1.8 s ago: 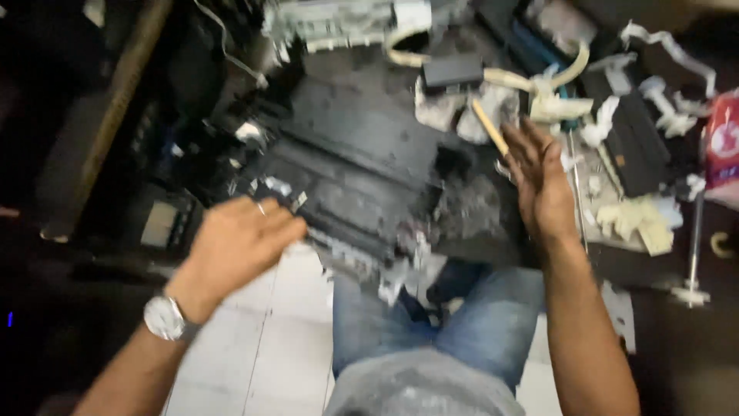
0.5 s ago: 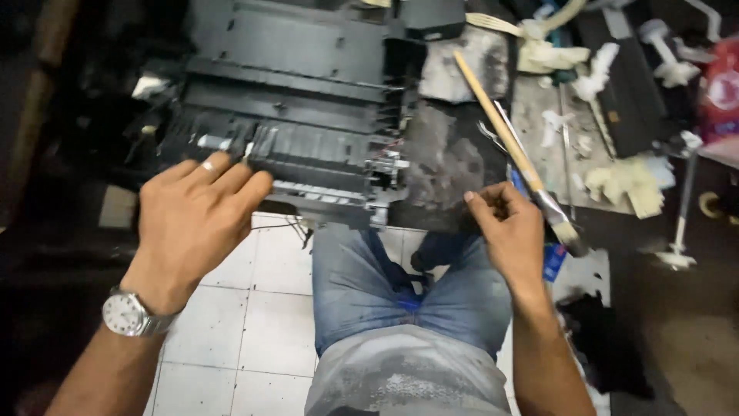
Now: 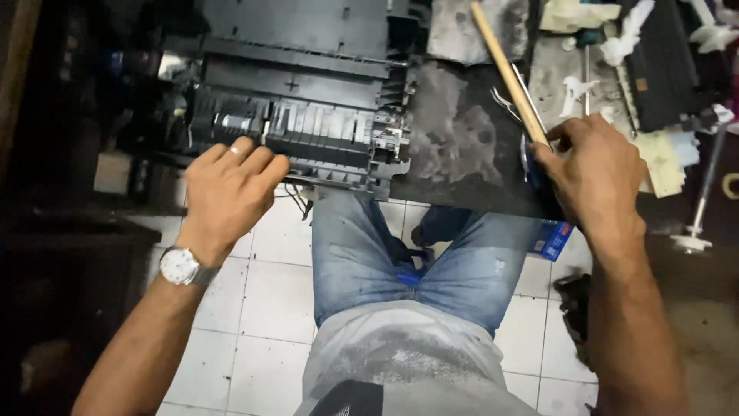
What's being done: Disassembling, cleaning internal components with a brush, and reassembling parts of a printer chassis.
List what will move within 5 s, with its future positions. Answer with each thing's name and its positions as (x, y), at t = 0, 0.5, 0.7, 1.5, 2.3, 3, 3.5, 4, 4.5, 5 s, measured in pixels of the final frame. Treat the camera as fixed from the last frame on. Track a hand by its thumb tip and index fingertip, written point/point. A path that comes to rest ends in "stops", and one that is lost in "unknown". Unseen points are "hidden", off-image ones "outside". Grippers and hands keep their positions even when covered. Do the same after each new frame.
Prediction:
long wooden-handled brush: (529, 116) (614, 183) (557, 233) (534, 206) (536, 210) (542, 223) (535, 250) (550, 232) (524, 260) (537, 260)
left hand: (265, 163)/(272, 167) (280, 175)/(284, 167) (294, 173)/(293, 167) (301, 174)/(296, 165) (298, 174)/(298, 168) (297, 173)/(294, 169) (296, 171)/(296, 168) (298, 178)/(297, 160) (302, 184)/(303, 171) (303, 185)/(303, 174)
right hand: (537, 149)/(559, 145) (586, 203)/(591, 189) (478, 216)/(492, 194) (438, 199)/(435, 192) (445, 184)/(440, 183) (471, 214)/(464, 214) (467, 207)/(461, 207) (476, 207)/(469, 199) (458, 221)/(457, 205) (450, 222)/(449, 214)

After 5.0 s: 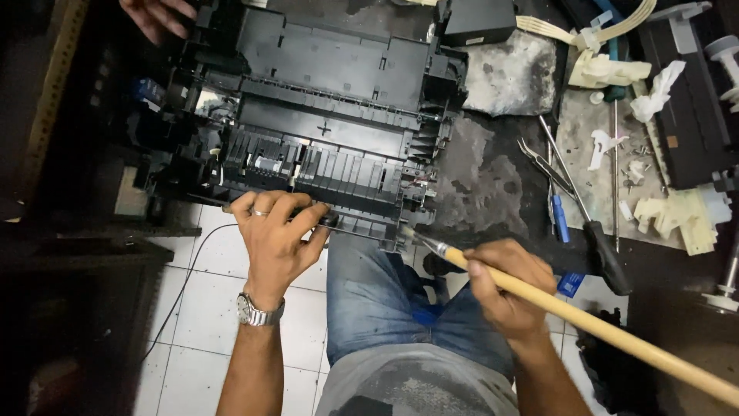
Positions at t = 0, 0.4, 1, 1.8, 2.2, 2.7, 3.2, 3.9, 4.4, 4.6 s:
black printer chassis: (316, 132) (317, 131) (330, 128) (330, 128) (330, 128) (330, 128) (330, 128) (330, 128) (335, 125) (331, 130)
long wooden-handled brush: (560, 309) (594, 291) (558, 259) (525, 193) (549, 186) stops
left hand: (327, 220)/(328, 210) (329, 214)/(330, 207) (311, 337)/(312, 332) (326, 294)/(331, 292) (347, 277)/(347, 254) (378, 294)/(418, 279) (403, 297)/(410, 265) (378, 257)/(294, 231) (396, 237)/(388, 223) (390, 241)/(376, 235)
right hand: (472, 264)/(471, 256) (515, 230)/(511, 227) (549, 253)/(538, 222) (527, 187)/(504, 154) (483, 314)/(484, 294) (392, 315)/(389, 276) (481, 334)/(425, 310) (443, 249)/(462, 221) (444, 247)/(453, 221) (436, 264)/(449, 235)

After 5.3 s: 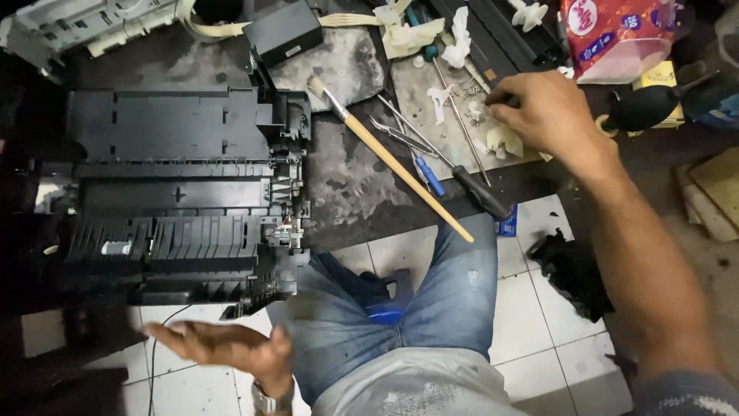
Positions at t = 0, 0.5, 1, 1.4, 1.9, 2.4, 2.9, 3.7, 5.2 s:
small white plastic lever part: hidden (469, 104) (473, 110) (391, 195) (368, 210) (367, 213) (368, 215) (379, 233) (384, 230)
left hand: (280, 324)/(185, 327) (324, 340)/(287, 324) (403, 282)/(398, 260) (379, 207)/(376, 188) (361, 217)/(357, 194) (357, 219)/(357, 206) (356, 215)/(355, 205) (386, 244)/(366, 224) (377, 237)/(367, 231)
right hand: (497, 112)/(496, 100) (484, 107)/(484, 92) (494, 112)/(485, 101) (408, 201)/(406, 189) (378, 220)/(389, 197) (365, 227)/(370, 199) (361, 230)/(370, 199) (371, 237)/(387, 217) (396, 225)/(394, 214)

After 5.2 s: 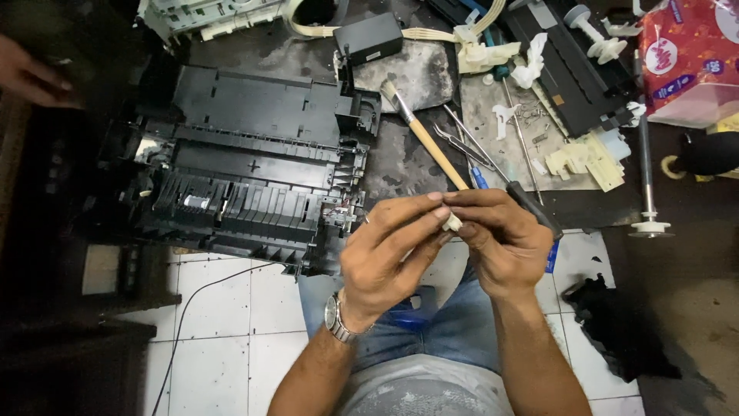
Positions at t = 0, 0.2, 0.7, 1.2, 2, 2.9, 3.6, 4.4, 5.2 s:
small white plastic lever part: (451, 221) (447, 215) (409, 203) (415, 193) (430, 203) (426, 213) stops
small blue screwdriver: (478, 178) (478, 178) (478, 178) (478, 178) (496, 237) (469, 267) (469, 266) (469, 266) (469, 259)
left hand: (447, 223)/(445, 212) (441, 217)/(447, 206) (408, 207)/(410, 195) (413, 194)/(415, 187) (430, 208)/(427, 195) (425, 219)/(421, 206) (425, 221)/(424, 208) (422, 222)/(421, 208) (424, 225)/(424, 215)
right hand: (459, 222)/(458, 211) (446, 218)/(446, 207) (493, 212)/(491, 203) (478, 189)/(497, 186) (487, 234)/(503, 231) (448, 245)/(453, 236) (446, 246)/(453, 235) (449, 247)/(451, 235) (447, 239)/(451, 229)

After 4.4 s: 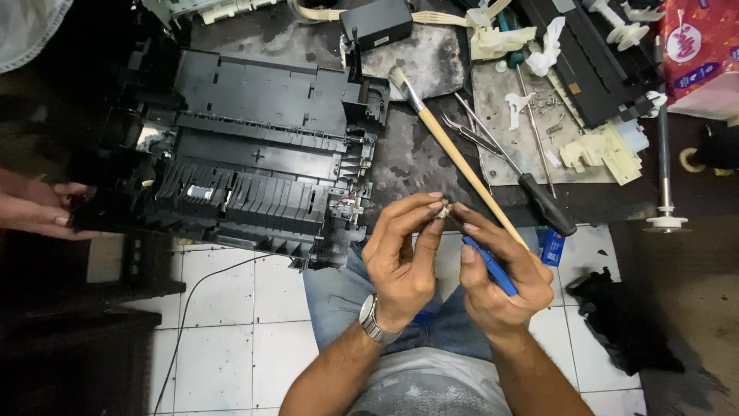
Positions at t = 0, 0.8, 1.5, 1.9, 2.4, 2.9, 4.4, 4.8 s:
small white plastic lever part: (443, 210) (441, 212) (410, 260) (400, 261) (394, 257) (399, 243) (389, 244) (419, 217)
small blue screwdriver: (488, 265) (484, 256) (555, 147) (526, 146) (542, 149) stops
left hand: (437, 216)/(437, 202) (439, 219)/(440, 208) (396, 271)/(391, 239) (383, 263)/(390, 244) (371, 262)/(376, 250) (386, 264)/(380, 249) (389, 268)/(382, 246) (384, 278)/(395, 258)
right hand: (465, 242)/(467, 230) (463, 234)/(466, 223) (534, 156)/(523, 139) (519, 172)/(520, 150) (393, 281)/(403, 260) (407, 246)/(405, 244) (385, 263)/(384, 251) (414, 231)/(418, 220)

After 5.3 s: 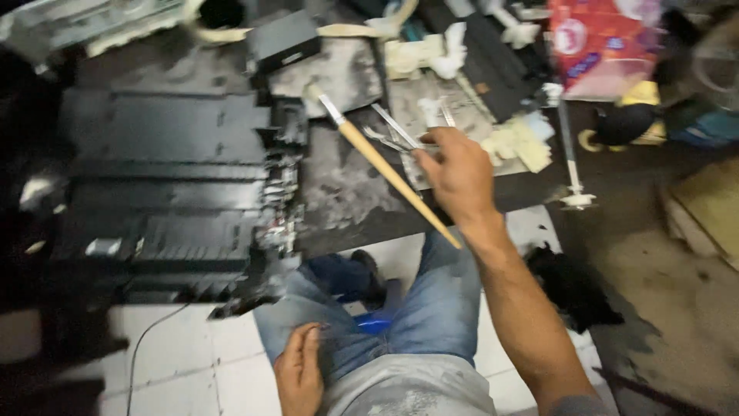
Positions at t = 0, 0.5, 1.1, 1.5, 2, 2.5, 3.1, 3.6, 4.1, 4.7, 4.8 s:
small white plastic lever part: (385, 190) (427, 143) stops
roller shaft with white gear: (567, 146) (567, 146) (574, 134) (575, 142) hidden hidden (396, 173) (524, 119) (541, 139) (534, 132) (534, 132)
left hand: (315, 338)/(321, 331) (327, 321)/(331, 305) (344, 313)/(343, 299) (348, 314)/(348, 302) (321, 326)/(318, 310) outside (279, 235)/(279, 220) (433, 91)/(419, 102) (427, 87)/(419, 92) (406, 75)/(418, 68) (412, 94)/(407, 87)
right hand: (420, 157)/(427, 140) (600, 177)/(611, 180) (607, 192)/(593, 193) (614, 202)/(604, 204) (597, 203)/(586, 198) (527, 209)/(510, 194) (513, 271)/(495, 242) (598, 269)/(579, 247) (603, 278)/(583, 256) (598, 273)/(578, 254) (597, 272)/(577, 252)

